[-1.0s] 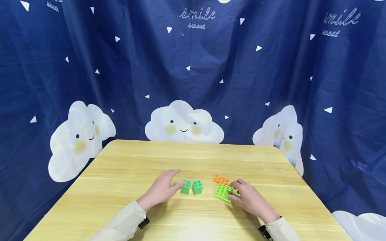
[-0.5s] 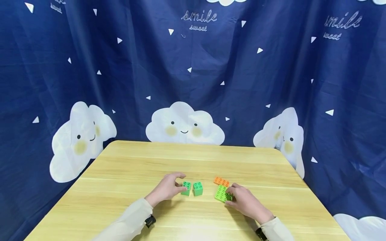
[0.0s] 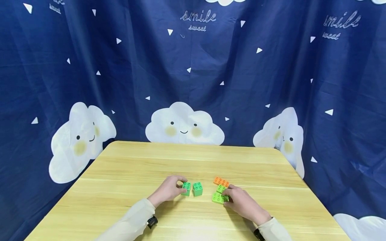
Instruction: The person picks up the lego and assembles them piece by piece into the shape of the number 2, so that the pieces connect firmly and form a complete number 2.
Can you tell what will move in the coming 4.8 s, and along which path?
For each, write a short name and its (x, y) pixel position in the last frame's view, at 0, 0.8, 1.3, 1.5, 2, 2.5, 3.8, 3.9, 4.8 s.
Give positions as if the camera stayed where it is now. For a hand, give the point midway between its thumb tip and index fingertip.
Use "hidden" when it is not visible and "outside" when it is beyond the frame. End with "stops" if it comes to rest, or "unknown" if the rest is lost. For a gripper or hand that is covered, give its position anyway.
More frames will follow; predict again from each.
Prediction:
green square brick: (186, 189) (189, 194) (194, 194) (195, 194) (196, 193) (198, 193) stops
lime green flat plate: (220, 198) (214, 200) (210, 200) (208, 200) (205, 199) (202, 200) stops
left hand: (186, 187) (189, 194) (194, 194) stops
right hand: (221, 202) (215, 202) (211, 202) (209, 202) (206, 203) (204, 202) (199, 193) stops

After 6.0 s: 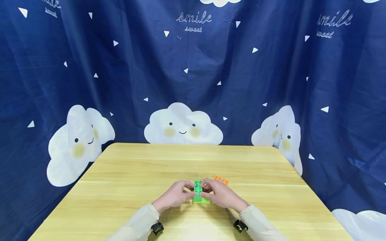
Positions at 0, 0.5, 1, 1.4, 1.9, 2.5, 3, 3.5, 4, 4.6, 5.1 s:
right hand: (199, 194) (199, 194) (199, 194) (199, 195) (199, 195) (199, 195) (199, 195) (202, 191) (215, 182) (222, 190) (221, 193)

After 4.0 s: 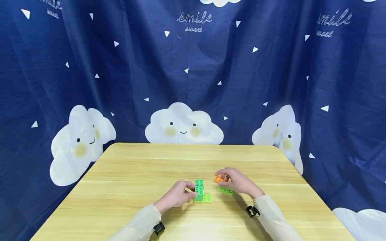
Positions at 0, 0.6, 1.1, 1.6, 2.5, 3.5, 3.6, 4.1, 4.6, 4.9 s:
lime green flat plate: (225, 190) (224, 189) (222, 190) (220, 192) (218, 189) (211, 178) (210, 179) (205, 183) (204, 186) (204, 188)
left hand: (196, 193) (196, 193) (196, 194) (196, 194) (196, 192) (196, 179) (196, 179) (197, 181) (196, 187) (196, 190)
right hand: (216, 181) (223, 189) (222, 192) (219, 194) (218, 192) (209, 180) (208, 180) (204, 185) (202, 189) (202, 191)

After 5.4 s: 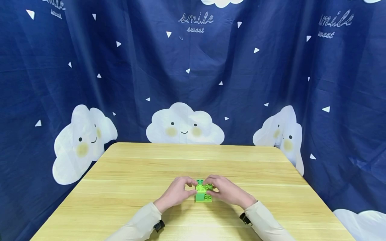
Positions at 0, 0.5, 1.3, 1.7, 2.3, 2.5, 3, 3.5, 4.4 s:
right hand: (203, 191) (203, 191) (203, 192) (203, 192) (203, 192) (203, 192) (202, 190) (202, 180) (198, 184)

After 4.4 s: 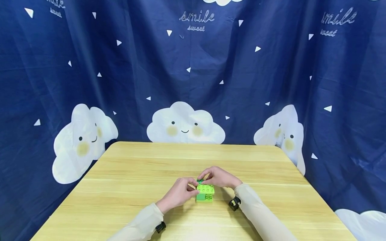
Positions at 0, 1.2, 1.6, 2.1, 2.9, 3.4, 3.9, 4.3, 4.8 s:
green square brick: (201, 182) (203, 179) (205, 177) (207, 178) (210, 181) stops
right hand: (199, 184) (201, 178) (203, 176) (206, 175) (209, 179) (209, 180) (209, 182) stops

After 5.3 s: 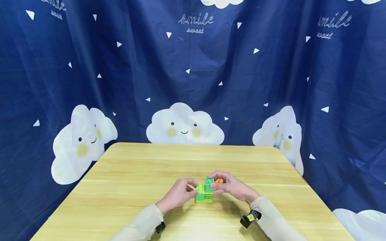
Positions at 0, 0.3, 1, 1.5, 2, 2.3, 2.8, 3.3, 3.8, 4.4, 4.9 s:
orange flat plate: (220, 181) (220, 181) (220, 181) (220, 181) (220, 181) (222, 181) (222, 182) (222, 174) (220, 169) (211, 171) (207, 176)
left hand: (198, 191) (198, 191) (198, 191) (198, 191) (198, 191) (198, 191) (198, 191) (195, 183) (191, 173) (196, 174) (198, 175)
right hand: (208, 183) (208, 183) (209, 177) (217, 173) (222, 182) (222, 185) (224, 185) (225, 177) (223, 171) (214, 175) (210, 180)

